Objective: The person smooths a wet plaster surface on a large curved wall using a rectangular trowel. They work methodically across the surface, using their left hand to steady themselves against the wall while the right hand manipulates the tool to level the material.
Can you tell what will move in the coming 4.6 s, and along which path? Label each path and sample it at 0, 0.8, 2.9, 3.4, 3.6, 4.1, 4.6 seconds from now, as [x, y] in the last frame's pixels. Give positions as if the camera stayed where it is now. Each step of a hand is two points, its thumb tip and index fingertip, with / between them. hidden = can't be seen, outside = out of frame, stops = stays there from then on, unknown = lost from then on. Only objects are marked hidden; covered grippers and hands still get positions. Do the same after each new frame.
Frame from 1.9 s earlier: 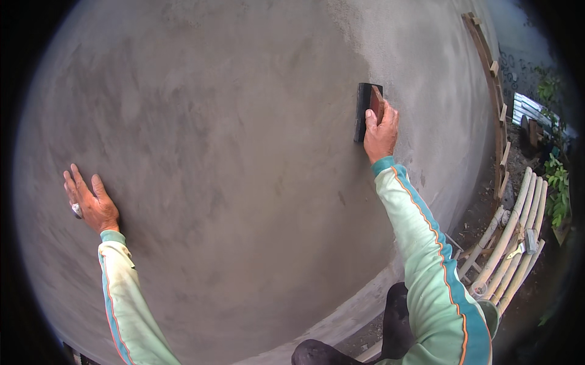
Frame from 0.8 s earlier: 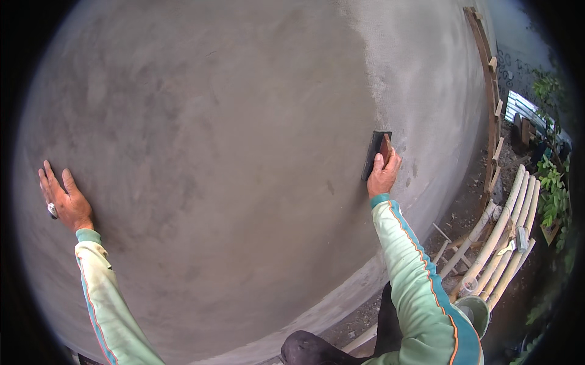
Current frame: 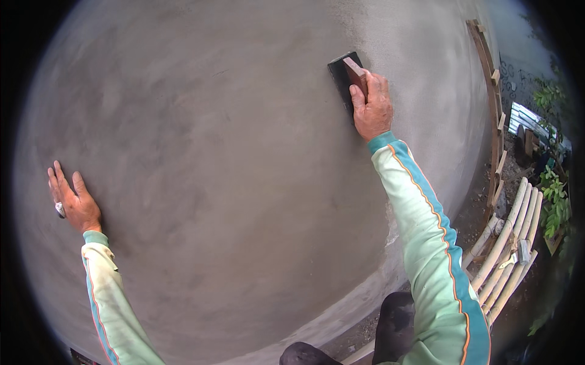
black rectangular trowel with wooden handle: [350, 79] [284, 181] [368, 100] [366, 191] [360, 79] [305, 121] [331, 6]
right hand: [345, 102]/[354, 86] [303, 182]/[309, 164] [368, 101]/[381, 95] [369, 189]/[378, 187] [360, 80]/[378, 77] [306, 121]/[314, 95] [329, 11]/[346, 1]

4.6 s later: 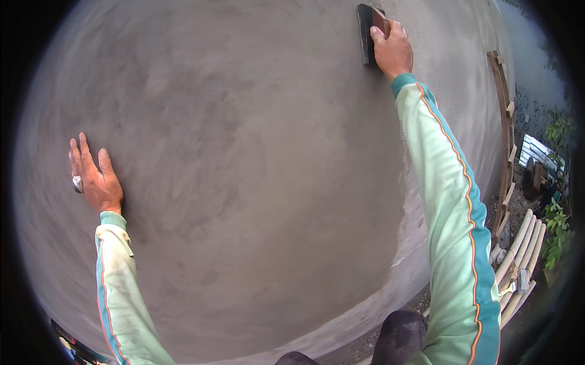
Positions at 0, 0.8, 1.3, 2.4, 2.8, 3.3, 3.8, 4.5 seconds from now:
black rectangular trowel with wooden handle: [372, 33] [325, 85] [345, 65] outside outside [304, 11] outside outside
right hand: [371, 37]/[385, 30] [329, 75]/[340, 54] [348, 55]/[337, 32] outside outside outside outside outside

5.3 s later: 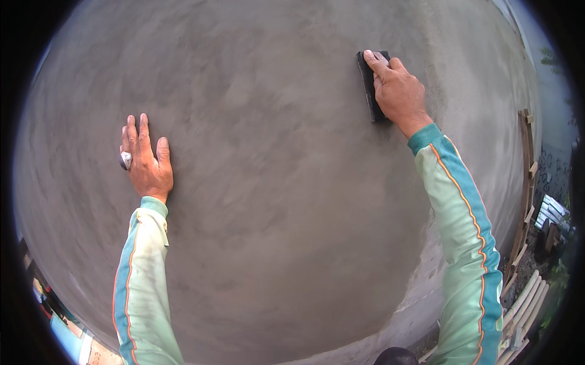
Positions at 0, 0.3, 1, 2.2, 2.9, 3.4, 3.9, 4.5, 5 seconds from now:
black rectangular trowel with wooden handle: [374, 85] [370, 94] [379, 129] [379, 148] [412, 91] [396, 108] [405, 65] [415, 62] [419, 127]
right hand: [380, 70]/[367, 52] [374, 70]/[364, 53] [388, 123]/[379, 102] [386, 128]/[378, 105] [413, 88]/[408, 75] [407, 85]/[401, 71] [403, 51]/[397, 39] [415, 47]/[405, 37] [426, 115]/[421, 98]

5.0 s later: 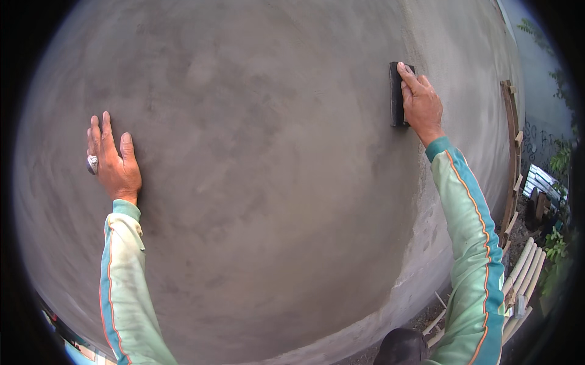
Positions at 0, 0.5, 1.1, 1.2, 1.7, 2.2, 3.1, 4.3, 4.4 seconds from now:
black rectangular trowel with wooden handle: [400, 94] [403, 92] [381, 101] [393, 73] [350, 63] [334, 29] [333, 80] [304, 16] [305, 16]
right hand: [406, 82]/[400, 64] [408, 90]/[402, 72] [386, 85]/[377, 67] [395, 67]/[389, 51] [353, 56]/[343, 38] [332, 20]/[323, 7] [332, 55]/[317, 40] outside [303, 1]/outside

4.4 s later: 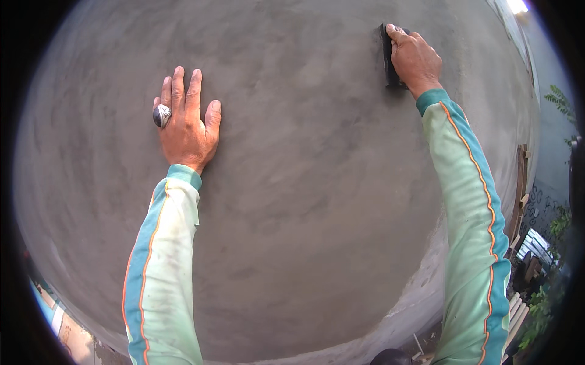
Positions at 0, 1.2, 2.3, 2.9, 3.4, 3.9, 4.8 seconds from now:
black rectangular trowel with wooden handle: [392, 57] [327, 72] [387, 148] [363, 134] [364, 154] [377, 127] [294, 87]
right hand: [396, 45]/[386, 34] [344, 50]/[330, 40] [394, 135]/[389, 112] [369, 129]/[357, 105] [362, 134]/[351, 112] [379, 122]/[365, 99] [298, 78]/[283, 64]

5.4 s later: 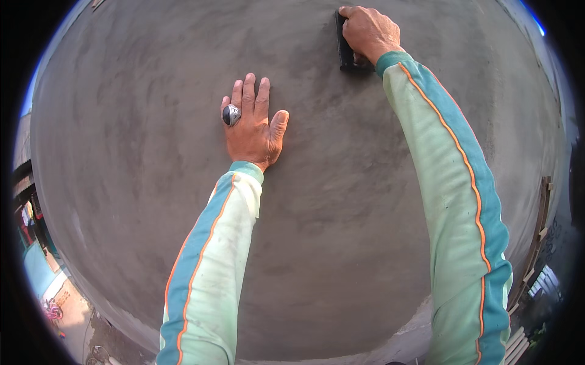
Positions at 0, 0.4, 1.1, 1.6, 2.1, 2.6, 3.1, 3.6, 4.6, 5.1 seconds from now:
black rectangular trowel with wooden handle: [349, 42] [353, 102] [330, 167] [385, 332] [398, 260] [437, 197] [457, 169] [435, 179] [432, 181] [427, 180]
left hand: [288, 111]/[265, 80] [289, 115]/[264, 79] [270, 112]/[253, 78] [267, 107]/[246, 75] [272, 108]/[252, 77] [274, 108]/[256, 78] [274, 107]/[260, 78] stops
right hand: [352, 30]/[340, 22] [354, 79]/[341, 67] [330, 193]/[321, 173] [393, 332]/[397, 321] [399, 266]/[409, 247] [444, 186]/[445, 168] [457, 171]/[461, 152] [443, 170]/[440, 148] [436, 181]/[431, 162] [435, 182]/[433, 160]

